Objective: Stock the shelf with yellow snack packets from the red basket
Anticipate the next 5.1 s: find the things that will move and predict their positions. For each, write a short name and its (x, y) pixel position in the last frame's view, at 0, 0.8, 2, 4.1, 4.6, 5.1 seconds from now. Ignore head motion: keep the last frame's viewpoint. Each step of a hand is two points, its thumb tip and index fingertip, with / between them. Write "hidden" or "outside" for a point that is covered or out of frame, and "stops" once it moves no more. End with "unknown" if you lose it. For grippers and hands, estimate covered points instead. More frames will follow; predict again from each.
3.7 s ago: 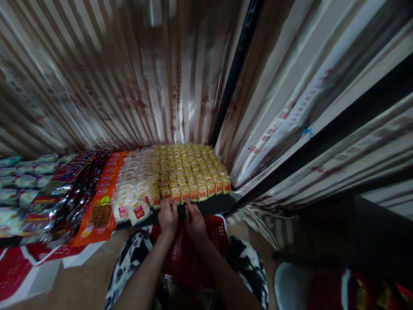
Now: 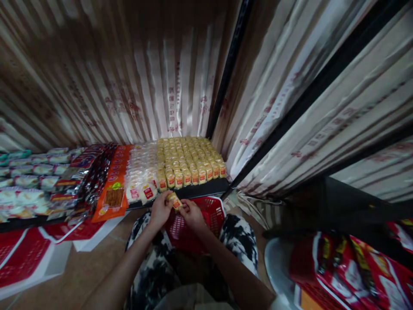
yellow snack packet: (175, 201) (172, 183) (172, 179) (172, 184) stops
left hand: (170, 200)/(173, 193) (171, 184)/(174, 177) (171, 190)/(174, 184) (196, 225)/(198, 226) (188, 227)/(191, 216) (182, 215)/(184, 216)
right hand: (180, 208)/(179, 203) (175, 195)/(174, 190) (179, 192)/(177, 183) (199, 220)/(195, 219) (198, 216)/(200, 208) (196, 211)/(195, 210)

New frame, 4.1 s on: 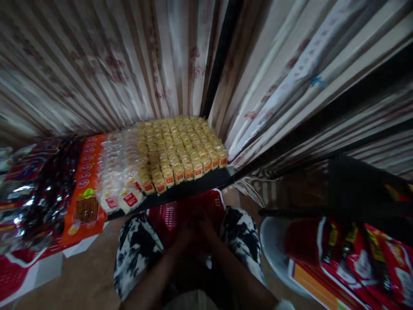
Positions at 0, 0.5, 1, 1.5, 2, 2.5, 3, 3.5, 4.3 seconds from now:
yellow snack packet: hidden (194, 218) (184, 226) (179, 236) (151, 218) (147, 197) (196, 189) (226, 168) (228, 164)
left hand: (193, 223)/(196, 222) (183, 233)/(186, 220) (174, 229)/(177, 226) (173, 241)/(174, 224) (149, 222)/(147, 212) (146, 203)/(144, 196) (195, 192)/(193, 187) (223, 172)/(224, 170) (227, 169)/(223, 162)
right hand: (196, 216)/(192, 215) (195, 221)/(196, 207) (192, 222)/(191, 218) (181, 235)/(182, 222) (160, 227)/(161, 216) (161, 213)/(159, 205) (201, 204)/(201, 194) (222, 192)/(225, 177) (219, 185)/(228, 171)

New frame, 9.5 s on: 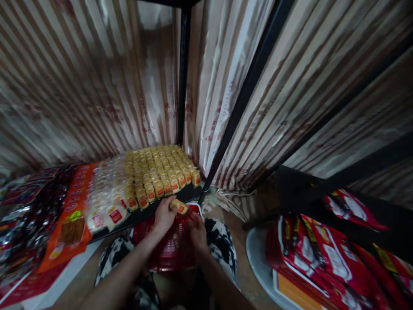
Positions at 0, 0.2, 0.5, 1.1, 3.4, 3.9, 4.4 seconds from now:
yellow snack packet: (179, 207) (185, 188) (189, 183) stops
left hand: (174, 206)/(176, 197) (181, 188)/(181, 180) (187, 181)/(190, 178) (189, 178)/(192, 175) unknown

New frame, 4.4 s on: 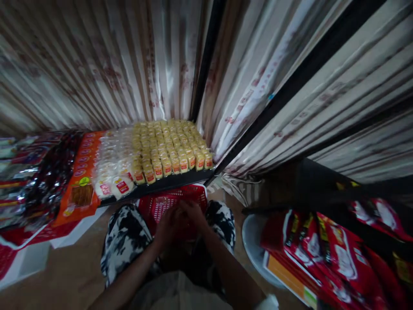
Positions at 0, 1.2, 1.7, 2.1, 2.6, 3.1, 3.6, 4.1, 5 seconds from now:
yellow snack packet: hidden (185, 204) (190, 171) (192, 164) stops
left hand: (178, 218)/(178, 208) (187, 206)/(187, 199) (191, 174)/(190, 170) (193, 169)/(193, 166) (193, 170)/(191, 164) (192, 175)/(194, 169) (192, 176)/(194, 169) (191, 180)/(193, 171) (193, 183)/(196, 172)
right hand: (182, 201)/(181, 204) (187, 201)/(188, 196) (200, 180)/(197, 175) (198, 180)/(194, 171) (198, 178)/(194, 168) (200, 179)/(195, 167) (199, 176)/(197, 164) (199, 175)/(197, 164) (197, 178)/(198, 166)

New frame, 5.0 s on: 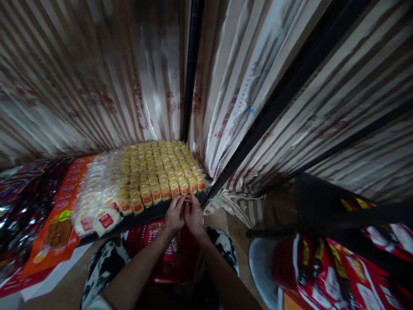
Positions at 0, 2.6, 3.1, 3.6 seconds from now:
yellow snack packet: hidden (164, 238) (156, 232) (168, 206)
left hand: (183, 210)/(186, 197) (164, 246)/(165, 236) (153, 231)/(153, 229) (165, 205)/(164, 198)

